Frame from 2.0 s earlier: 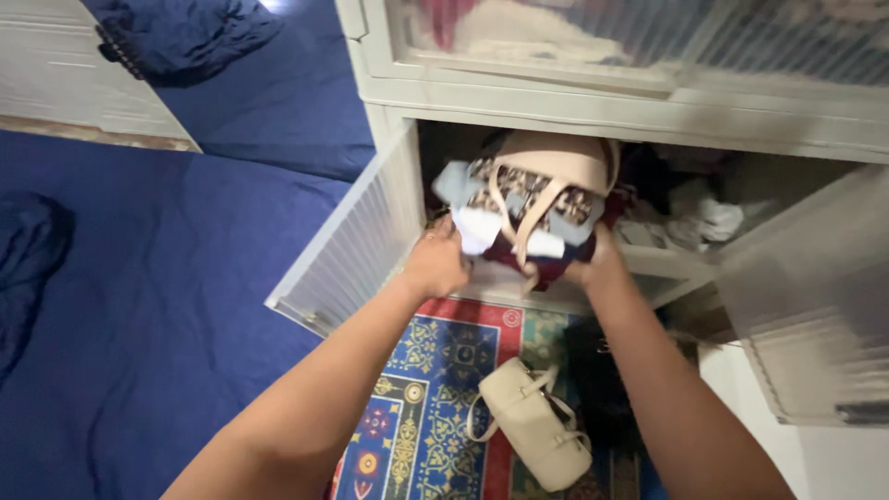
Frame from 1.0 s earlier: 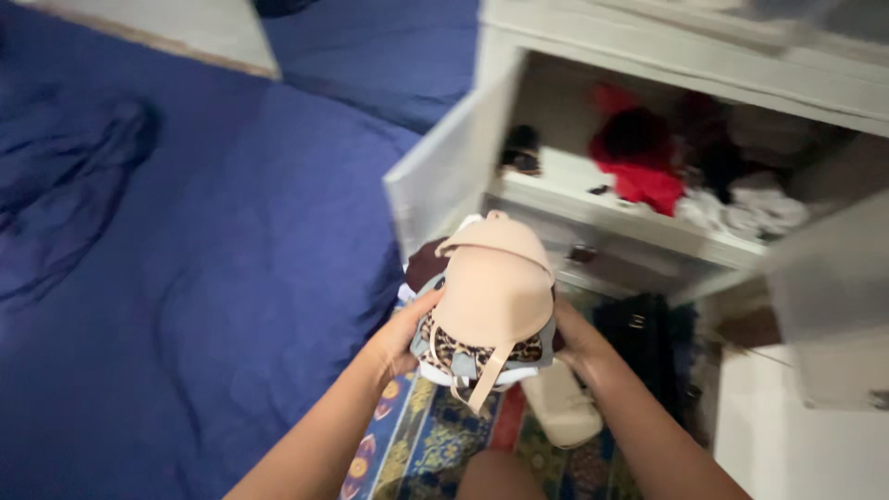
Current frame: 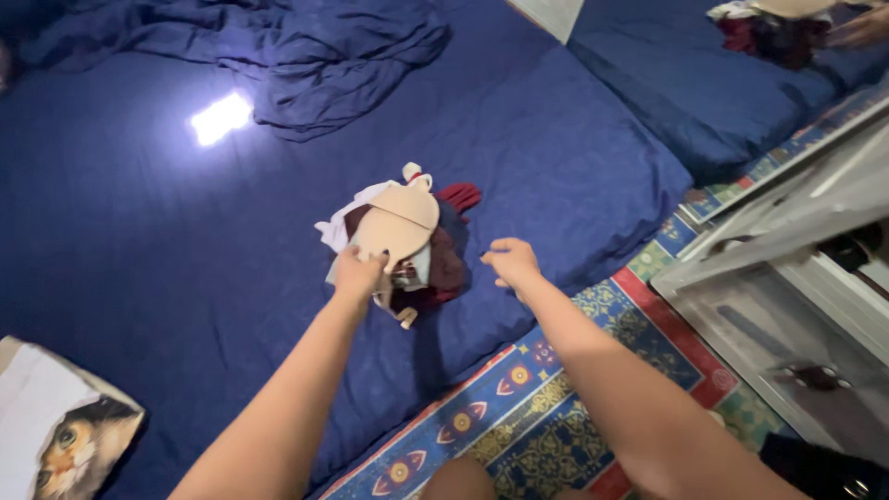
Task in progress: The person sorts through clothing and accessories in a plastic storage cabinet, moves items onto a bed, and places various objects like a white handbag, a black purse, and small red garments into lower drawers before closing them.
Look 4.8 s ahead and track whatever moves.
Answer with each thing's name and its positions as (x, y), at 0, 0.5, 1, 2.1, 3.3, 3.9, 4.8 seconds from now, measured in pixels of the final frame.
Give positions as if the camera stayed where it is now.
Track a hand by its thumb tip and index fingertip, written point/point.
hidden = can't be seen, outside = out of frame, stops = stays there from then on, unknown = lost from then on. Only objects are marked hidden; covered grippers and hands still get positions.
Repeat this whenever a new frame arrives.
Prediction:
rolled wide black belt: outside outside outside outside (771, 271) (840, 256) (678, 312)
coiled thin belt with gold buckle: (830, 243) (830, 243) (830, 243) (830, 243) (816, 230) (872, 279) (734, 350)
left hand: (385, 257)/(356, 247) (603, 318)/(602, 304) (834, 360)/(875, 319) (825, 355)/(854, 310) (772, 285)/(766, 273) (818, 258)/(833, 258) (689, 316)/(685, 310)
right hand: (484, 257)/(490, 247) (631, 308)/(623, 303) outside outside (790, 243)/(842, 218) outside (789, 369)/(767, 321)

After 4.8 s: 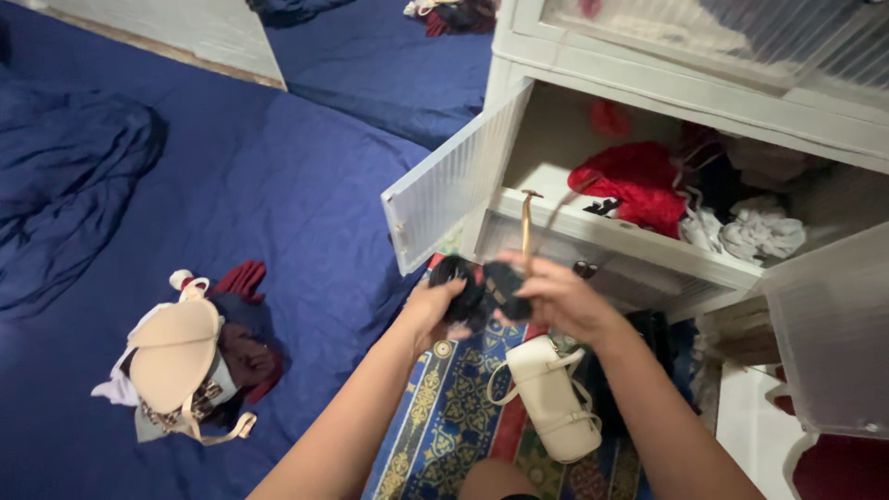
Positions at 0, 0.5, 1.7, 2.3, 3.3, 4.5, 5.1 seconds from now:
rolled wide black belt: (453, 285) (303, 323) (271, 226) (325, 285) stops
coiled thin belt with gold buckle: (506, 287) (330, 327) (355, 234) stops
lingerie bundle with pale lace bra: (702, 194) (702, 194) (702, 194) (702, 194) (705, 206) (640, 177) (593, 173)
left hand: (463, 282)/(462, 276) (312, 323)/(318, 318) (258, 230)/(274, 231) (456, 332)/(455, 338) (640, 173)/(610, 158) (593, 182)/(563, 131) (579, 195)/(536, 128)
right hand: (523, 292)/(500, 260) (331, 350)/(310, 308) (348, 304)/(345, 284) (471, 305)/(472, 302) (780, 139)/(817, 128) (680, 124)/(703, 105) (575, 143)/(581, 107)

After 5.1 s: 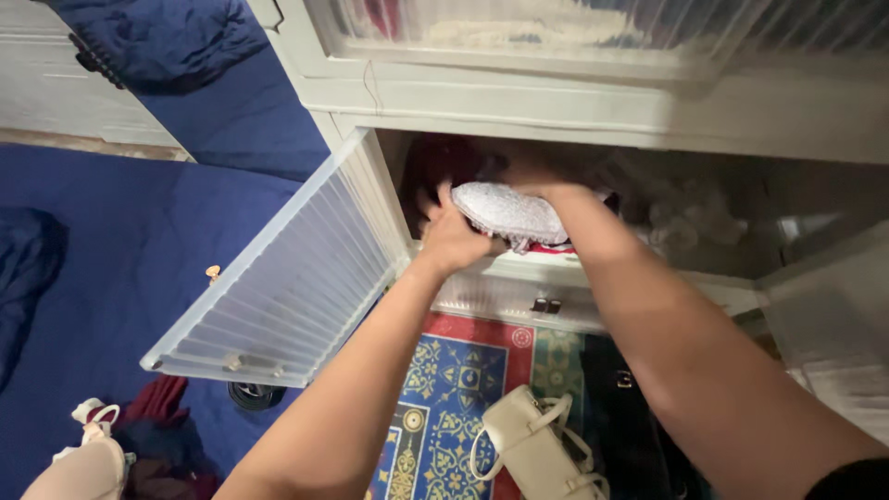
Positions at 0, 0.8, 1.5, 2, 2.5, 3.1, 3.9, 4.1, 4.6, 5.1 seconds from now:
lingerie bundle with pale lace bra: (514, 212) (535, 217) (519, 215) (417, 390) (379, 439) (416, 477) stops
smooth red bra: hidden hidden hidden (363, 341) (320, 414) (306, 435) stops
small black strap: (538, 238) (538, 238) (538, 238) (538, 238) (538, 238) (483, 222) (501, 278) (509, 221) hidden hidden
ribbed translucent cabinet door: (292, 278) (292, 278) (292, 278) (292, 278) (292, 278) (292, 278) (292, 278) (292, 278) (292, 278) (329, 268)
left hand: (500, 244)/(436, 176) (505, 231)/(477, 194) (482, 213)/(477, 181) (387, 405)/(377, 358) (361, 466)/(322, 419) (407, 344)/(394, 297) (466, 267)/(456, 229) (461, 297)/(455, 226) (466, 314)/(459, 226) (463, 319)/(456, 226)
right hand: (491, 179)/(491, 137) (570, 183)/(625, 185) (594, 243)/(622, 202) (475, 389)/(480, 354) (425, 400)/(423, 375) (474, 235)/(500, 200) (480, 321)/(476, 313) (509, 222)/(507, 220) (491, 226)/(498, 220) (457, 147)/(465, 144)

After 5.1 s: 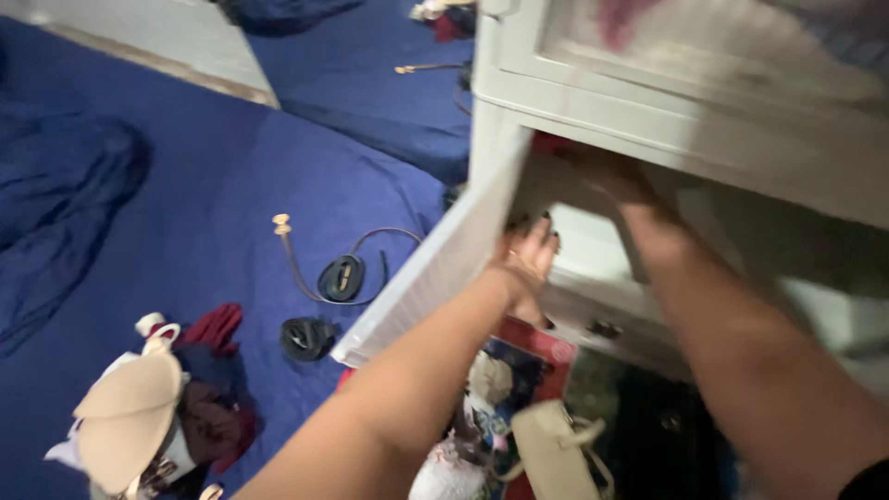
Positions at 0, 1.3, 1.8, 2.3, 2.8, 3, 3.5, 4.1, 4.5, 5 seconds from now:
smooth red bra: (361, 405) (361, 405) (361, 405) (361, 405) (361, 405) (361, 405) (389, 378) (226, 440) outside outside
small pink-red fabric piece: (551, 143) (490, 340) (454, 412) (568, 261) (507, 230) stops
ribbed translucent cabinet door: (444, 257) (480, 217) (480, 217) (434, 255) (418, 282) stops
left hand: (541, 333)/(553, 236) (489, 377)/(500, 330) (449, 430)/(443, 354) (406, 377)/(381, 319) (341, 427)/(326, 382) (273, 468)/(257, 433) outside/(193, 490) (187, 453)/(250, 429) (65, 488)/(135, 429) outside/(68, 415)
right hand: (565, 153)/(572, 152) (517, 342)/(517, 323) (460, 406)/(452, 397) (572, 305)/(590, 268) (415, 417)/(413, 405) (392, 413)/(390, 402) (393, 418)/(394, 386) (291, 435)/(294, 435) outside/(194, 453) (231, 478)/(196, 457)

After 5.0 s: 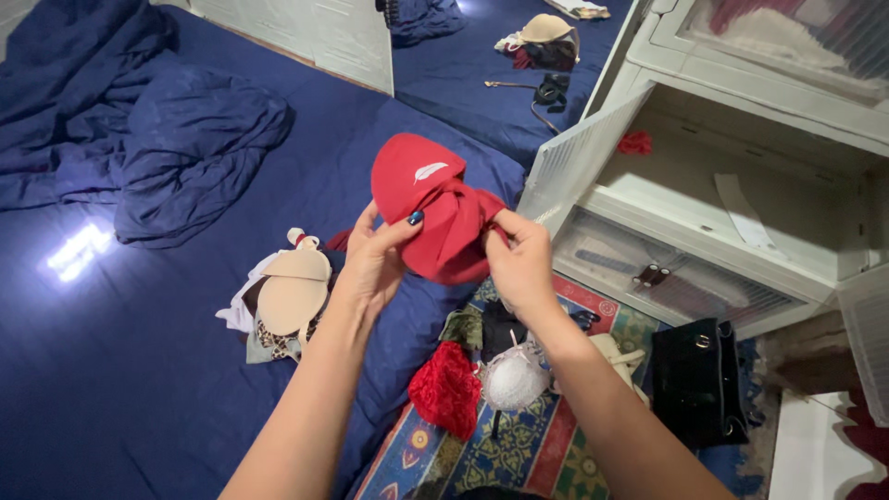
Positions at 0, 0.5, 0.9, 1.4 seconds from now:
smooth red bra: (433, 208) (416, 233) (399, 260) (421, 234)
left hand: (414, 224)/(399, 189) (412, 208)/(404, 196) (390, 217)/(399, 215) (406, 208)/(401, 211)
right hand: (485, 231)/(472, 214) (446, 236)/(436, 200) (411, 273)/(429, 266) (424, 276)/(436, 283)

